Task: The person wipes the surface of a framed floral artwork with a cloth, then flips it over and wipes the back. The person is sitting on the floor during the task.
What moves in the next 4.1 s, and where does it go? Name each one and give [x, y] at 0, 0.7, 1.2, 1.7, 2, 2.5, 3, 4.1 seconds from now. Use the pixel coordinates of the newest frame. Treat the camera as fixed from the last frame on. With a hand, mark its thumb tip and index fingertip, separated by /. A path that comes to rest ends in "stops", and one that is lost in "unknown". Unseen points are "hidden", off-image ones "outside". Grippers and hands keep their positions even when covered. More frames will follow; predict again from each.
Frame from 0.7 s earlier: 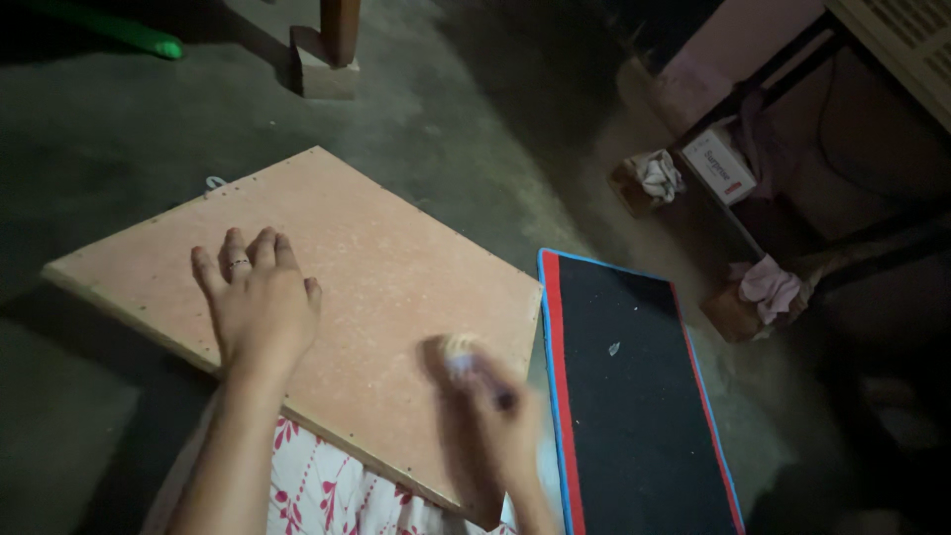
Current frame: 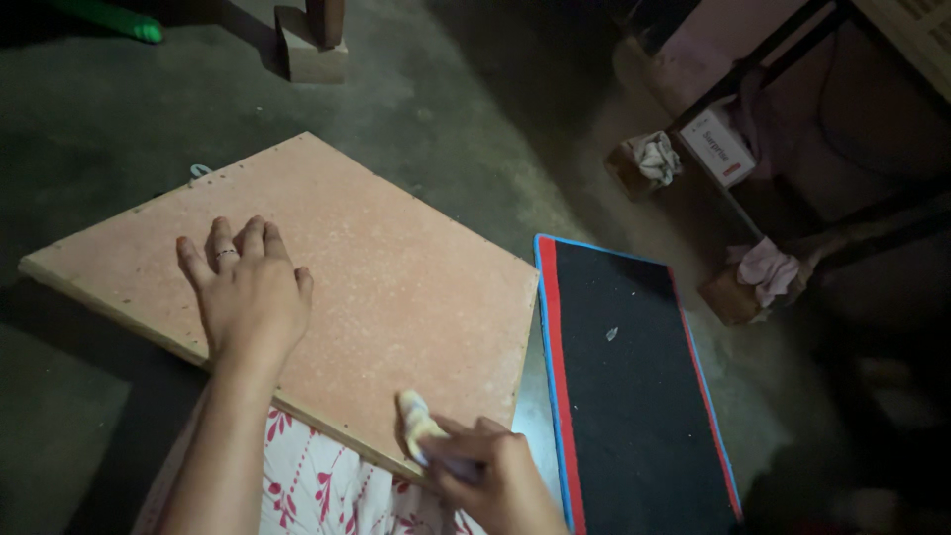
wooden picture frame with tan backing: [319, 297] [334, 289] [331, 285] [325, 283] [320, 294] [320, 298] [344, 284] [354, 309]
small pale wiping cloth: [422, 431] [502, 396] [543, 274] [495, 265] [450, 357] [429, 403] [529, 249] [410, 431]
left hand: [299, 273]/[260, 224] [430, 352]/[433, 293] [431, 348]/[426, 295] [423, 339]/[420, 295] [400, 336]/[416, 299] [393, 318]/[408, 280] [394, 298]/[407, 271] [372, 273]/[360, 235]
right hand: [440, 476]/[428, 441] [533, 410]/[517, 389] [552, 290]/[553, 272] [498, 280]/[497, 267] [479, 387]/[461, 369] [463, 405]/[447, 391] [533, 256]/[536, 247] [450, 425]/[423, 416]

